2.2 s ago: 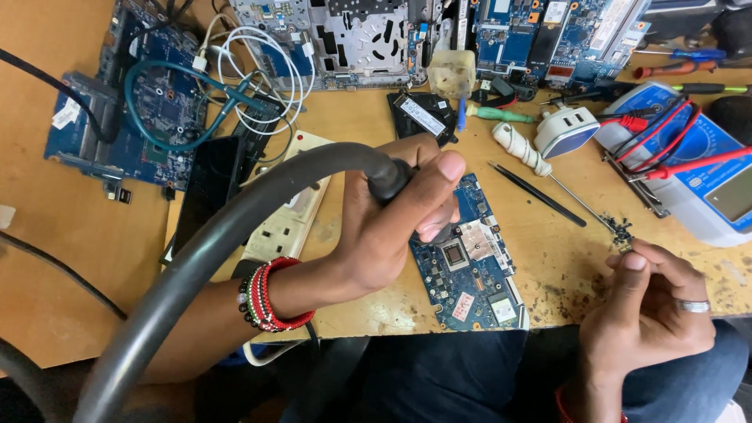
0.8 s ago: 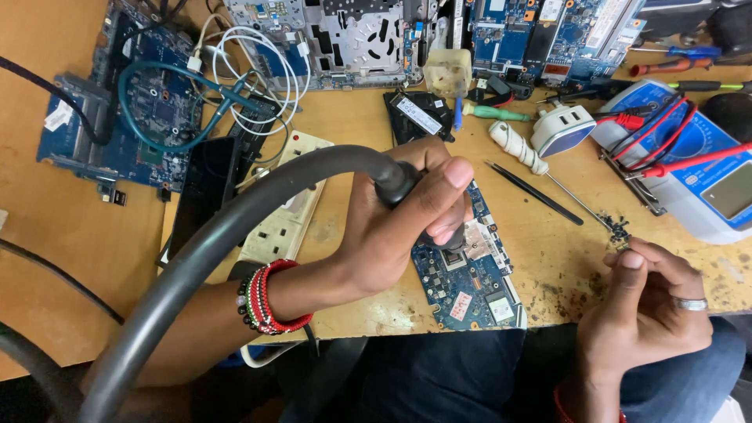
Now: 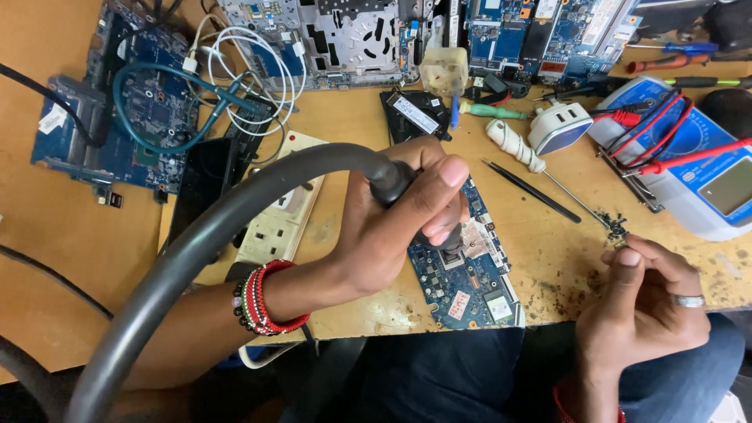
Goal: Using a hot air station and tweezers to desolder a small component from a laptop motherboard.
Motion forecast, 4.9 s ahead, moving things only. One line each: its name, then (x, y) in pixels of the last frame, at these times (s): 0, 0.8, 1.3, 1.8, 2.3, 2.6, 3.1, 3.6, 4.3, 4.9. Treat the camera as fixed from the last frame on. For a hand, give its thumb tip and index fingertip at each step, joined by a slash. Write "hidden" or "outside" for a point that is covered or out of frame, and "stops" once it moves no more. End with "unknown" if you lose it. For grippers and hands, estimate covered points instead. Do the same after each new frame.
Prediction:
left hand: (458, 174)/(430, 214) (464, 186)/(437, 223) (464, 184)/(437, 222) (466, 185)/(439, 223) (465, 187)/(441, 224) (466, 186)/(437, 221) (468, 186)/(436, 222) (470, 184)/(434, 222) (467, 180)/(433, 222) (463, 179)/(428, 218)

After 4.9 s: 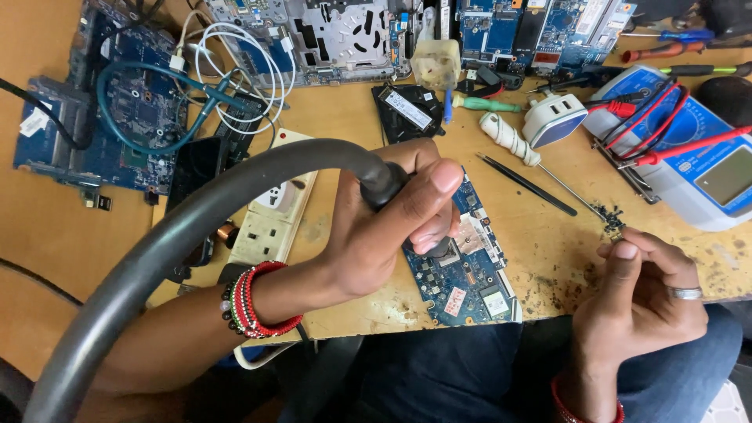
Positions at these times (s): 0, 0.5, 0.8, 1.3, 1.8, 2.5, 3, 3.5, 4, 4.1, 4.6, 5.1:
black hot air gun with hose: (399, 204) (399, 202) (398, 199) (399, 201) (398, 199) (394, 197) (393, 196) (390, 193) (379, 197) stops
left hand: (449, 176)/(417, 216) (447, 176)/(419, 214) (446, 174)/(423, 214) (446, 175)/(423, 214) (447, 173)/(424, 213) (445, 169)/(419, 210) (442, 169)/(419, 210) (438, 169)/(419, 209) (422, 176)/(408, 216) (429, 176)/(413, 212) (428, 161)/(417, 205) (431, 165)/(418, 206)
right hand: (632, 238)/(632, 236) (631, 238)/(633, 233) (630, 238)/(632, 236) (630, 237)/(631, 235) (629, 237)/(631, 235) (630, 238)/(632, 236) (628, 239)/(631, 234) (630, 238)/(632, 236) (617, 251)/(602, 251) (628, 248)/(613, 240) (629, 243)/(629, 238) (631, 241)/(629, 237)

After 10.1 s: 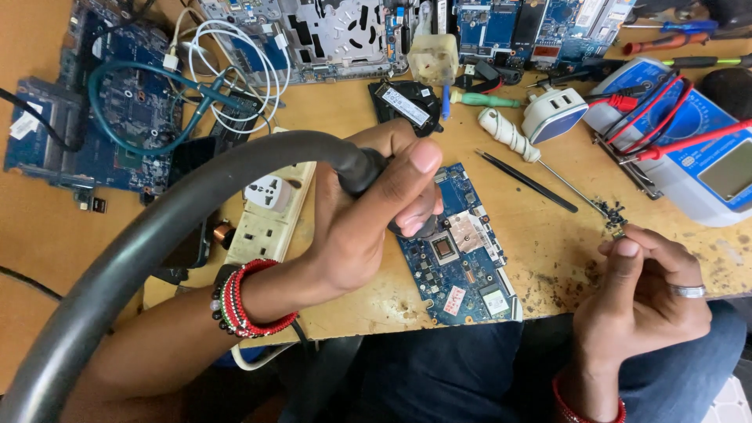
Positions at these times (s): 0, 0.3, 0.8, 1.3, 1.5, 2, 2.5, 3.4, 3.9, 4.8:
black hot air gun with hose: (378, 188) (378, 188) (380, 190) (378, 193) (377, 193) (380, 196) (382, 197) (385, 215) (379, 207) (378, 198)
left hand: (425, 158)/(414, 200) (427, 157)/(409, 203) (428, 159)/(410, 204) (430, 163)/(408, 208) (429, 160)/(412, 209) (432, 168)/(408, 210) (434, 169)/(412, 213) (423, 207)/(410, 246) (400, 190)/(410, 236) (381, 174)/(409, 216)

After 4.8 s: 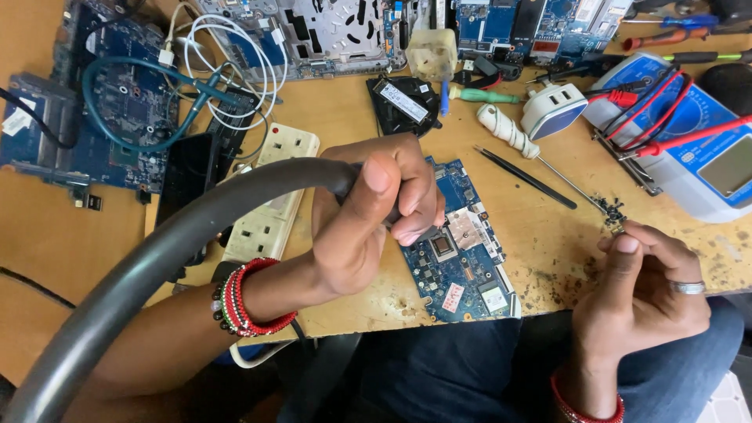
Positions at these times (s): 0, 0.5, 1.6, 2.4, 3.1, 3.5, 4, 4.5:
black hot air gun with hose: (376, 196) (380, 193) (386, 196) (397, 206) stops
left hand: (379, 171)/(408, 214) (384, 164)/(411, 210) (401, 163)/(417, 209) (405, 182)/(426, 229) (409, 186)/(425, 234) stops

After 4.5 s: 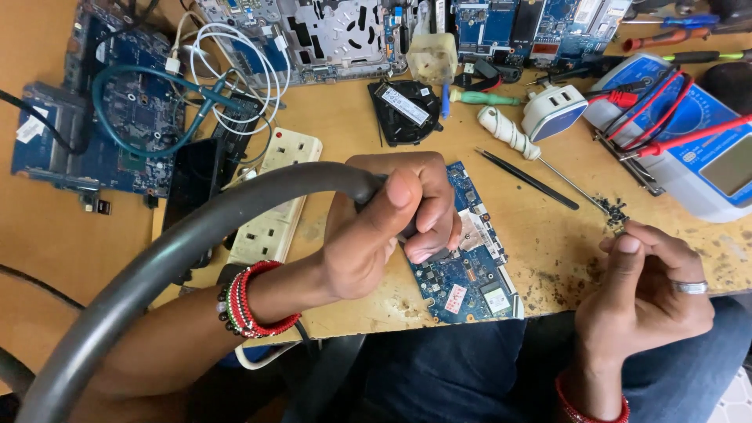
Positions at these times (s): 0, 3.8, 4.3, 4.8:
black hot air gun with hose: (395, 209) (416, 207) (397, 203) (389, 207)
left hand: (406, 186)/(420, 233) (404, 158)/(430, 221) (400, 156)/(420, 220) (388, 162)/(410, 219)

